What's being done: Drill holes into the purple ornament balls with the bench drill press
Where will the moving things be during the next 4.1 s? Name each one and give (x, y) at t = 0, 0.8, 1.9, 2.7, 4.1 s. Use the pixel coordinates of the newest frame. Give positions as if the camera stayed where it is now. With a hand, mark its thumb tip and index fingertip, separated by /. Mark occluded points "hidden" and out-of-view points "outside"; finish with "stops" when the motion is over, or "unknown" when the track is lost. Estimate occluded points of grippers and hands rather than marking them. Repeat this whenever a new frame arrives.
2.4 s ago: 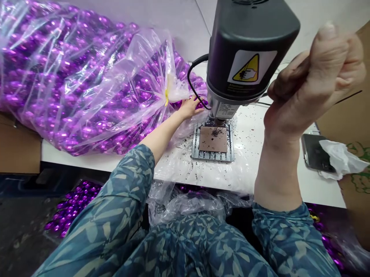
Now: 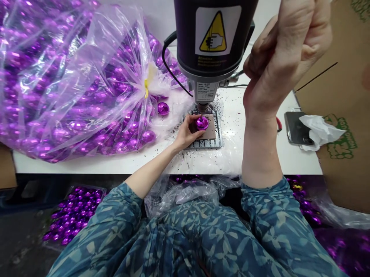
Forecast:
drill press feed lever: (242, 72) (237, 82) (241, 73) (239, 72) (239, 75)
purple ornament ball: (202, 123) (202, 122) (191, 171) hidden hidden
purple ornament ball: (163, 109) (163, 109) (163, 109) (169, 102) (201, 123)
left hand: (207, 131)/(200, 117) (207, 131)/(199, 118) (198, 180)/(191, 167) (176, 110)/(170, 97) (205, 130)/(199, 117)
right hand: outside/(265, 25) (265, 73)/(257, 104) outside/(280, 42) outside/(273, 44) (291, 10)/(261, 44)

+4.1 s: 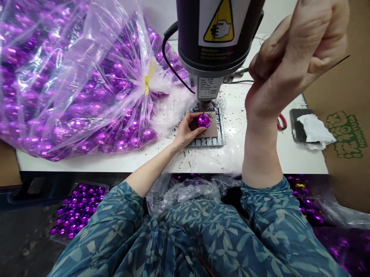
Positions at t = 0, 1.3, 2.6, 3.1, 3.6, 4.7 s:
drill press feed lever: (246, 70) (241, 80) (251, 59) (251, 53) (249, 54) (249, 64)
purple ornament ball: hidden hidden hidden hidden (183, 100) (194, 119)
left hand: (207, 128)/(201, 115) (207, 129)/(201, 115) (180, 97)/(184, 94) unknown
right hand: outside/(273, 34) (260, 98)/(253, 112) outside/(293, 23) unknown

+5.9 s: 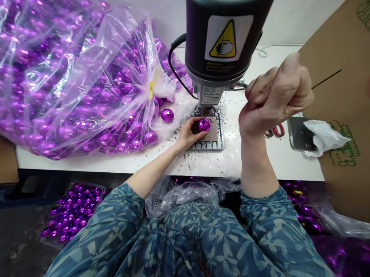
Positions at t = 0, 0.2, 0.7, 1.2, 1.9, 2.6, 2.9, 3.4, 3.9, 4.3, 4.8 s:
drill press feed lever: (244, 86) (243, 86) (242, 90) (247, 77) (247, 76) (247, 78) (247, 80) (247, 80) (244, 84) (242, 87) (241, 88)
purple ornament ball: (204, 125) (204, 125) (204, 125) (196, 133) hidden hidden hidden hidden hidden hidden hidden
purple ornament ball: (167, 115) (167, 115) (167, 115) (167, 115) (168, 115) (191, 120) (198, 124) (204, 125) stops
left hand: (208, 132)/(202, 119) (208, 132)/(202, 119) (208, 132)/(202, 120) (202, 140)/(196, 130) (170, 118)/(174, 110) (191, 118)/(186, 115) (199, 124)/(193, 119) (206, 132)/(202, 119) stops
right hand: (296, 59)/(258, 97) (283, 76)/(260, 108) (262, 103)/(252, 119) outside/(290, 44) outside/(293, 41) outside/(285, 38) (313, 11)/(276, 36) (306, 8)/(274, 32) (310, 47)/(268, 82) (277, 77)/(261, 103) (262, 99)/(254, 116)

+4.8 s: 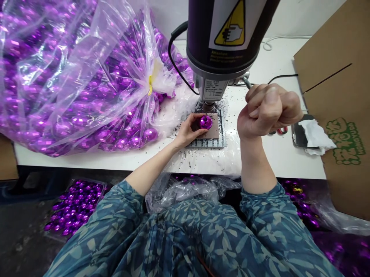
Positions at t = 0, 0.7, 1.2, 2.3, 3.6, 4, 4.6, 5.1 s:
drill press feed lever: (247, 82) (254, 70) (254, 68) (255, 68) (255, 71) (255, 72) (255, 70) (253, 75)
purple ornament ball: (206, 122) (192, 134) hidden hidden hidden hidden hidden hidden
purple ornament ball: hidden hidden hidden (175, 91) (202, 118) (202, 119) (205, 121) (205, 122)
left hand: (209, 130)/(204, 116) (199, 139)/(193, 129) (177, 186)/(187, 183) (179, 97)/(175, 86) (205, 127)/(200, 114) (199, 128)/(199, 109) (209, 129)/(203, 117) (209, 129)/(203, 117)
right hand: (270, 94)/(259, 113) outside/(311, 27) outside/(305, 30) outside/(304, 32) outside/(288, 39) unknown

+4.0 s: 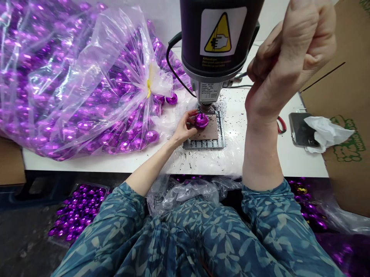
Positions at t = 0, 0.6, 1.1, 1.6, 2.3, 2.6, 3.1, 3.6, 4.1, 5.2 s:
drill press feed lever: (244, 74) (245, 72) (242, 77) (240, 82) (239, 86) (243, 73) (243, 71) (245, 72) (243, 74) (241, 80)
purple ornament ball: (201, 121) (204, 123) (204, 123) (205, 123) (205, 124) (198, 131) hidden hidden hidden hidden
purple ornament ball: (172, 99) (172, 99) (172, 99) (172, 99) (172, 99) (172, 99) (172, 99) (175, 96) (195, 121) (205, 123)
left hand: (199, 130)/(197, 111) (208, 130)/(202, 118) (208, 130)/(202, 118) (209, 130)/(202, 119) (208, 130)/(202, 118) (205, 136)/(198, 126) (180, 142)/(182, 147) (178, 101)/(179, 91) (196, 121)/(193, 116) (207, 129)/(203, 116)
right hand: outside/(275, 41) outside/(282, 30) (321, 8)/(265, 66) (278, 69)/(259, 105) (261, 95)/(251, 114) outside/(281, 38) outside/(281, 41) outside/(278, 46) outside/(272, 39) (293, 45)/(264, 88)

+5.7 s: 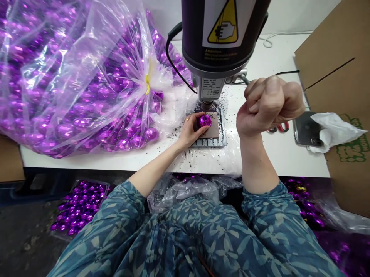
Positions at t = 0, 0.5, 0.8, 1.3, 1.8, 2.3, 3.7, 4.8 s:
drill press feed lever: (245, 80) (244, 84) (249, 69) (251, 64) (252, 63) (252, 65) (247, 76) (250, 67)
purple ornament ball: (205, 121) (206, 121) (205, 121) (176, 183) hidden hidden hidden hidden
purple ornament ball: (158, 96) (158, 96) (158, 96) (158, 96) (171, 105) (184, 112) (206, 121) (195, 127)
left hand: (208, 127)/(204, 114) (208, 127)/(204, 114) (208, 125)/(201, 114) (188, 174)/(186, 166) (164, 97)/(165, 92) (182, 112)/(182, 104) (209, 129)/(204, 114) (202, 132)/(193, 121)
right hand: (277, 81)/(261, 105) (261, 97)/(253, 114) outside/(298, 31) outside/(302, 16) outside/(307, 15) outside/(304, 15) (308, 51)/(260, 96) outside/(299, 19)

